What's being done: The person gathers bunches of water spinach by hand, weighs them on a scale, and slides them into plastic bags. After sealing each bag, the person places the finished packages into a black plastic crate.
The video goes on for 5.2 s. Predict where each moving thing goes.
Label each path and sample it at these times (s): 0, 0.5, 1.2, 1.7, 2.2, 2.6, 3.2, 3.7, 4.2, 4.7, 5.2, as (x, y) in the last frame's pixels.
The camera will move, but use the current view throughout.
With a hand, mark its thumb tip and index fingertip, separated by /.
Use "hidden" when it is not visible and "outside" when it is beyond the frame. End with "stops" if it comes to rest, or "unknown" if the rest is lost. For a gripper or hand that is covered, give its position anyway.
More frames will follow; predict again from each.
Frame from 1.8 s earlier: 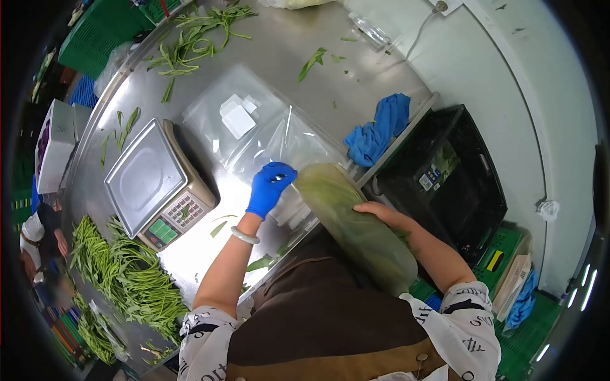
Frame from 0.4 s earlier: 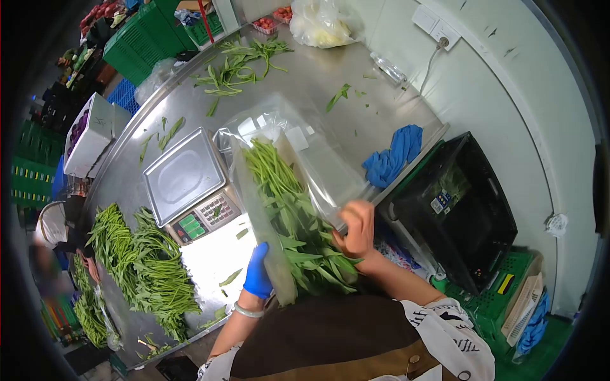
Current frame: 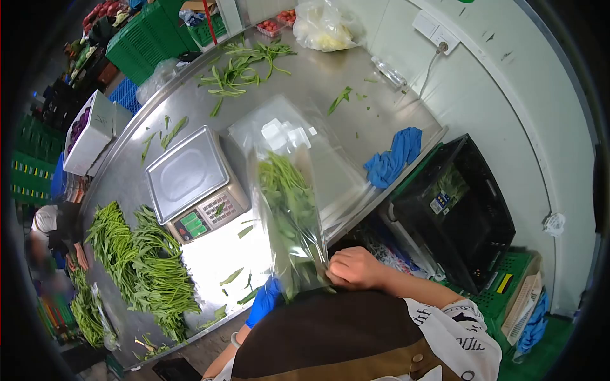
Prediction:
first bunch of water spinach: (291, 217) (283, 224) (312, 232) (293, 255) (276, 214) (312, 233) (306, 239) stops
clear plastic bag with label: (289, 219) (283, 227) (307, 237) (298, 261) (277, 227) (318, 242) (315, 248) stops
translucent tan wrapping sheet: (289, 221) (291, 220) (320, 213) (336, 79) (277, 125) stops
left hand: (273, 283)/(278, 271) (248, 255)/(250, 254) (280, 279)/(291, 279) (264, 298)/(280, 300) (212, 290)/(224, 274) (320, 306)/(322, 304) (320, 306)/(322, 301) (321, 302)/(325, 299) (313, 303)/(317, 299) (312, 303)/(317, 299) (301, 301)/(293, 291)
right hand: (330, 274)/(340, 271) (319, 210)/(329, 219) (294, 279)/(307, 278) (396, 162)/(389, 151) (352, 217)/(344, 214) (370, 266)/(363, 264) (300, 244)/(291, 225) (377, 269)/(377, 266) (328, 312)/(329, 310) (329, 314)/(330, 312) (387, 271)/(380, 263)

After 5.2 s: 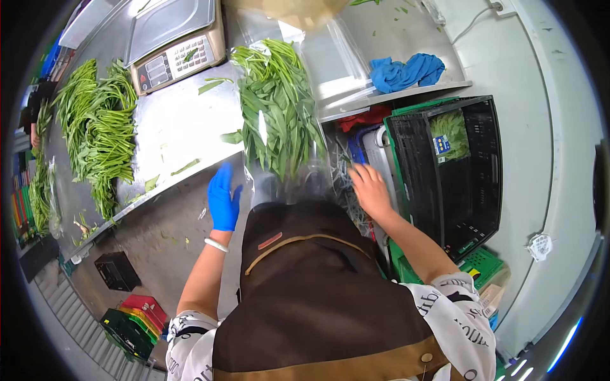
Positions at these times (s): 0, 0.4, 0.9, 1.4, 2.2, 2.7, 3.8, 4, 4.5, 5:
first bunch of water spinach: (276, 108) (276, 106) (272, 107) (273, 102) (327, 37) (457, 110) (462, 157) (462, 157) hidden hidden
clear plastic bag with label: (279, 119) (276, 108) (271, 110) (273, 104) (329, 37) (457, 110) (462, 157) (462, 157) hidden hidden
left hand: (239, 185)/(232, 166) (229, 160)/(239, 164) (233, 144)/(235, 160) (239, 138)/(246, 148) (256, 65)/(255, 22) (461, 126)/(459, 107) (264, 148)/(266, 147) (208, 158)/(213, 157) (109, 123)/(105, 115) (100, 108)/(100, 103)
right hand: (357, 186)/(352, 172) (330, 144)/(330, 147) (285, 136)/(279, 136) (286, 152)/(274, 131) (457, 42)/(453, 28) (459, 150)/(457, 140) (438, 107)/(439, 110) (319, 90)/(320, 84) (109, 109)/(118, 88) (122, 87)/(133, 83)

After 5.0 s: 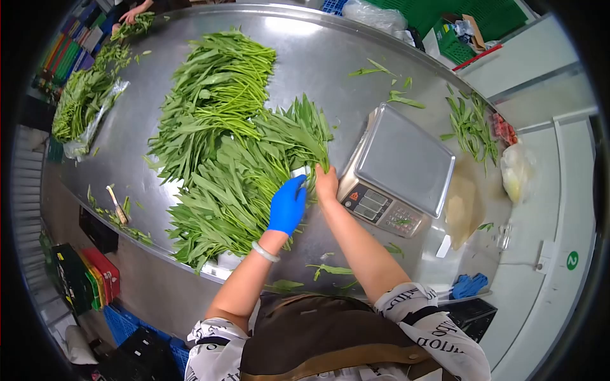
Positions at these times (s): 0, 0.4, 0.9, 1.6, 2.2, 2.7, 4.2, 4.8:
small bunch of water spinach: (307, 138) (313, 140) (312, 140) (311, 138) (310, 138) (311, 138) (306, 142) (441, 123)
left hand: (304, 190)/(302, 178) (311, 164)/(309, 165) (308, 152)/(299, 137) (301, 151)/(290, 134) (293, 162)/(286, 146) (293, 151)/(290, 131) (293, 201)/(294, 188) (294, 202)/(295, 188)
right hand: (316, 164)/(323, 167) (327, 159)/(320, 172) (327, 153)/(335, 146) (318, 161)/(323, 157) (315, 167)/(317, 163) (311, 167)/(311, 166) (313, 165)/(323, 158) (450, 141)/(452, 135)

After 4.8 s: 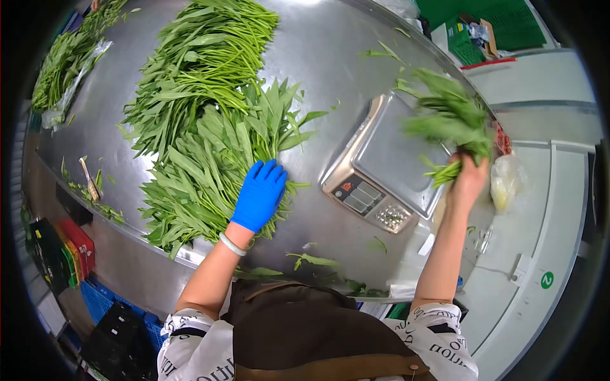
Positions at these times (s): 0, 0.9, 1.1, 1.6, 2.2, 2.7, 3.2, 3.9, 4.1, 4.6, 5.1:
small bunch of water spinach: (451, 126) (401, 144) (401, 144) (401, 144) (401, 144) (401, 144) (401, 144) (401, 144) (414, 142) (450, 148) (428, 156)
large bunch of water spinach: (262, 138) (262, 160) (252, 165) (295, 130) (297, 161) (315, 169) (285, 198) (402, 157) (409, 160) (462, 146) (427, 149)
left hand: (282, 189)/(284, 173) (245, 207)/(248, 197) (235, 218)/(237, 209) (239, 225)/(243, 212) (278, 198)/(295, 188) (280, 212)/(280, 195) (198, 188)/(208, 174) (411, 197)/(398, 182) (417, 196)/(403, 183) (469, 186)/(463, 171) (430, 178)/(412, 160)
right hand: (464, 151)/(466, 145) (262, 194)/(277, 168) (254, 209)/(264, 187) (306, 185)/(303, 169) (324, 195)/(317, 188) (325, 217)/(322, 199) (352, 274)/(349, 265) (420, 198)/(420, 187) (424, 196)/(430, 181) (459, 195)/(461, 180) (418, 189)/(415, 180)

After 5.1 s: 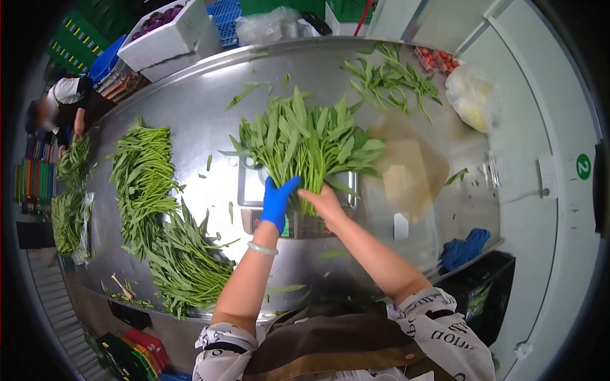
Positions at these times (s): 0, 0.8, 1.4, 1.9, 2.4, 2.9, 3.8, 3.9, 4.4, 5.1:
translucent tan wrapping sheet: (408, 170) (408, 170) (408, 170) (408, 170) (408, 170) (408, 170) (409, 169) (413, 175) (398, 218) (398, 218)
small bunch of water spinach: (322, 148) (311, 154) stops
few stalks of water spinach: hidden (187, 251) (183, 242) (202, 238) (198, 219) (296, 163) hidden hidden hidden hidden
leafy water spinach sprig: hidden hidden hidden hidden (213, 238) (221, 232) (219, 227) stops
single water spinach stalk: hidden hidden hidden hidden hidden hidden hidden hidden (349, 157) (365, 38)
left hand: (295, 179)/(283, 171) (229, 255)/(227, 248) (202, 281)/(200, 274) (212, 255)/(217, 249) (211, 256)/(215, 252) (222, 252)/(227, 247) (249, 278)/(239, 267) (254, 276)/(245, 264) (317, 189)/(311, 166) (318, 191)/(313, 166)
right hand: (301, 193)/(304, 183) (276, 240)/(278, 231) (200, 253)/(204, 246) (217, 263)/(218, 251) (224, 226)/(226, 219) (304, 189)/(310, 188) (414, 211)/(415, 206) (416, 215)/(417, 210) (369, 180)/(367, 169) (388, 24)/(387, 23)

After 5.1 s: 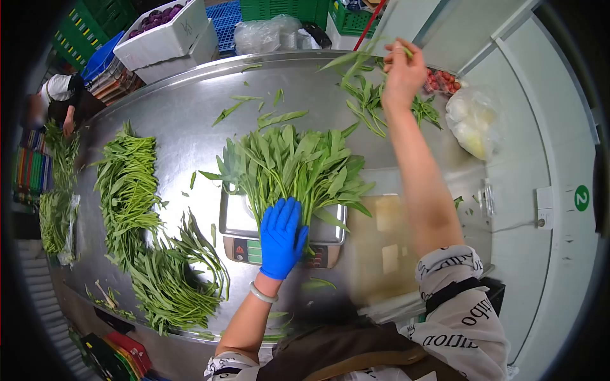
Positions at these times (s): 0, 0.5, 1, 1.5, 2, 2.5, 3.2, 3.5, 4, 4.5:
translucent tan wrapping sheet: (383, 248) (383, 248) (383, 248) (383, 248) (383, 248) (383, 248) (397, 268) (400, 271) (390, 283) (388, 289)
small bunch of water spinach: (300, 179) (300, 179) (300, 179) (307, 180) (417, 208) (397, 240) (397, 240) (402, 239) (402, 271) (402, 278)
large bunch of water spinach: (288, 179) (288, 179) (288, 179) (296, 179) (411, 206) (394, 239) (394, 239) (398, 239) (400, 271) (401, 278)
single water spinach stalk: (367, 57) (396, 123) hidden hidden hidden hidden hidden hidden hidden hidden
left hand: (303, 229)/(299, 204) (209, 314)/(218, 305) (215, 289)/(195, 283) (275, 183)/(265, 181) (411, 257)/(392, 241) (360, 281)/(355, 276) (366, 277)/(367, 269) (368, 270)/(366, 261) (367, 291)/(371, 272) (370, 306)/(372, 281)
right hand: (396, 45)/(395, 44) (291, 350)/(275, 337) (324, 313)/(319, 302) (303, 196)/(300, 195) (411, 258)/(416, 238) (428, 262)/(429, 256) (434, 258)/(434, 250) (435, 263)/(433, 261) (382, 308)/(383, 306) (381, 311)/(378, 305)

